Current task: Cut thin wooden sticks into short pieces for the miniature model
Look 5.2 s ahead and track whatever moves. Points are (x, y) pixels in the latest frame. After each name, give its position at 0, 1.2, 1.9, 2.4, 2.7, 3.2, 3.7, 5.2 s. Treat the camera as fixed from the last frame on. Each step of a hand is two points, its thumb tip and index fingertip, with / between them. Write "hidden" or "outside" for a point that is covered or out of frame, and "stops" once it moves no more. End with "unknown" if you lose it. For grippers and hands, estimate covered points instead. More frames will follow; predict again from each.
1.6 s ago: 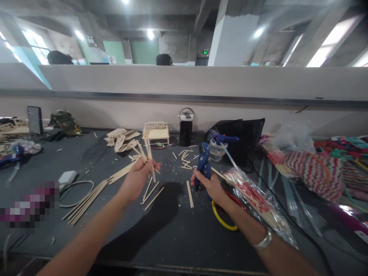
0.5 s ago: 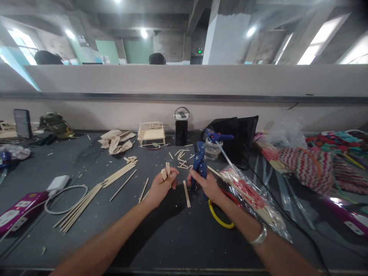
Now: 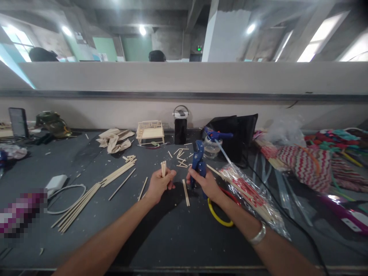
blue hand cutter: (198, 162) (199, 162) (197, 164) (196, 164) (194, 165) (191, 176) (188, 184) (187, 184)
small bundle of thin wooden sticks: (164, 172) (165, 174) (167, 175) (166, 175) (166, 175) (171, 184) (171, 191) (172, 190)
left hand: (177, 170)/(170, 179) (171, 170)/(171, 186) (162, 167)/(168, 183) (162, 168)/(167, 184) (161, 167)/(166, 183) (169, 176)/(167, 194) (173, 181)/(165, 199) (171, 182)/(166, 200)
right hand: (190, 169)/(190, 173) (190, 169)/(191, 170) (188, 172)/(189, 172) (188, 173)/(188, 172) (188, 175)/(189, 172) (194, 182)/(190, 166) (199, 186)/(188, 169) (199, 181)/(189, 166)

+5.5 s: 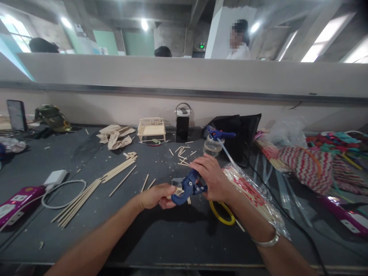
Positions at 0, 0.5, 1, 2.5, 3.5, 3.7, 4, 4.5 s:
blue hand cutter: (189, 187) (188, 190) (188, 190) (189, 190) (188, 179) (188, 179) (188, 178) (187, 175)
left hand: (175, 188)/(167, 202) (176, 190)/(167, 206) (176, 191)/(168, 207) (178, 192)/(165, 203) (177, 181)/(166, 197) (177, 180)/(167, 197) (177, 180)/(168, 197) (176, 177)/(168, 195)
right hand: (200, 182)/(188, 167) (202, 185)/(187, 166) (202, 185)/(187, 169) (192, 180)/(196, 180) (200, 179)/(194, 173) (198, 177)/(195, 173) (198, 177)/(197, 173) (194, 174)/(196, 175)

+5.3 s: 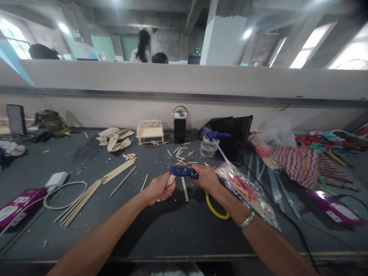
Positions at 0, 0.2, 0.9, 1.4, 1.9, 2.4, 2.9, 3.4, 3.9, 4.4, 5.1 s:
blue hand cutter: (183, 172) (183, 171) (183, 169) (185, 171) (183, 170) (181, 165) (181, 164) (184, 164) (186, 172) (187, 173) (184, 167)
small bundle of thin wooden sticks: (169, 183) (169, 183) (169, 179) (170, 183) (169, 181) (167, 175) (167, 174) (168, 170) (169, 175) (169, 175) (169, 169)
left hand: (174, 170)/(167, 188) (173, 169)/(167, 188) (173, 169)/(167, 186) (174, 171)/(168, 189) (173, 169)/(166, 187) (167, 163)/(166, 182) (168, 164)/(165, 181) (171, 167)/(174, 176) (171, 174)/(172, 183) (171, 175)/(171, 185) (172, 167)/(170, 179)
right hand: (192, 174)/(191, 172) (191, 172)/(191, 172) (193, 171)/(193, 170) (193, 175)/(191, 171) (192, 172)/(192, 172) (190, 169)/(191, 167) (190, 168)/(192, 166) (191, 168)/(192, 168) (198, 173)/(195, 168) (196, 169)/(199, 172) (194, 171)/(195, 169)

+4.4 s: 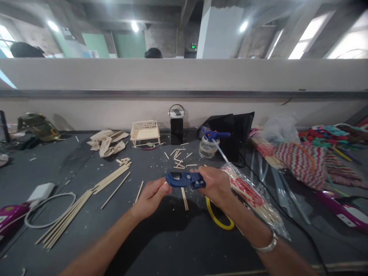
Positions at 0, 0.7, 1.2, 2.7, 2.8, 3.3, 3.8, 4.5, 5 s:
blue hand cutter: (185, 180) (183, 172) (189, 166) (193, 172) stops
small bundle of thin wooden sticks: (165, 185) (166, 177) (164, 174) (159, 186) (159, 187) (158, 184) (104, 163) (79, 191) hidden
left hand: (168, 185)/(168, 196) (168, 176)/(167, 188) (166, 174)/(165, 185) (168, 181)/(163, 195) (168, 181)/(163, 195) (167, 179)/(162, 193) (107, 168)/(107, 178) (80, 195)/(83, 196) unknown
right hand: (195, 175)/(199, 178) (193, 176)/(194, 174) (194, 171)/(197, 173) (192, 175)/(191, 168) stops

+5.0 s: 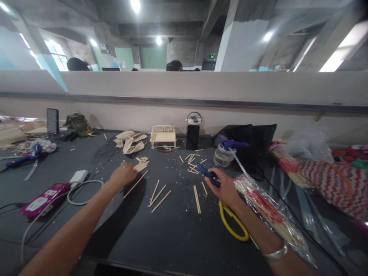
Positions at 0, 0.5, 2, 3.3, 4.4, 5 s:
small bundle of thin wooden sticks: (135, 169) (136, 166) (181, 172) (185, 175) (180, 168) (181, 169)

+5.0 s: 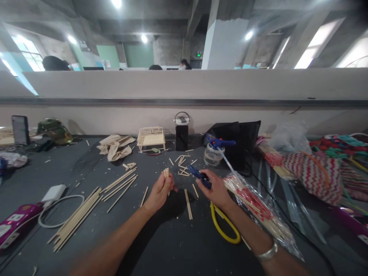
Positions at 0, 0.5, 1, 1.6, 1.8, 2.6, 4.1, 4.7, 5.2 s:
blue hand cutter: (200, 176) (200, 175) (200, 176) (199, 179) (200, 181) (196, 193) (192, 191) (190, 186) (190, 182)
small bundle of thin wooden sticks: (167, 179) (165, 179) (168, 180) (176, 186) (181, 192) (182, 199) (175, 200) (173, 199) (173, 196)
left hand: (171, 177)/(174, 181) (170, 177)/(170, 185) (172, 179)/(172, 188) (178, 186)/(176, 198) (179, 187)/(177, 203) (183, 199)/(175, 212) (181, 197)/(173, 206) (179, 186)/(173, 201) (179, 184)/(173, 198)
right hand: (199, 180)/(198, 174) (199, 180)/(199, 174) (199, 179)/(199, 174) (201, 183)/(198, 173) (204, 184)/(200, 173) (206, 191)/(197, 175) (202, 191)/(199, 185) (200, 190)/(199, 186) (200, 187)/(198, 184)

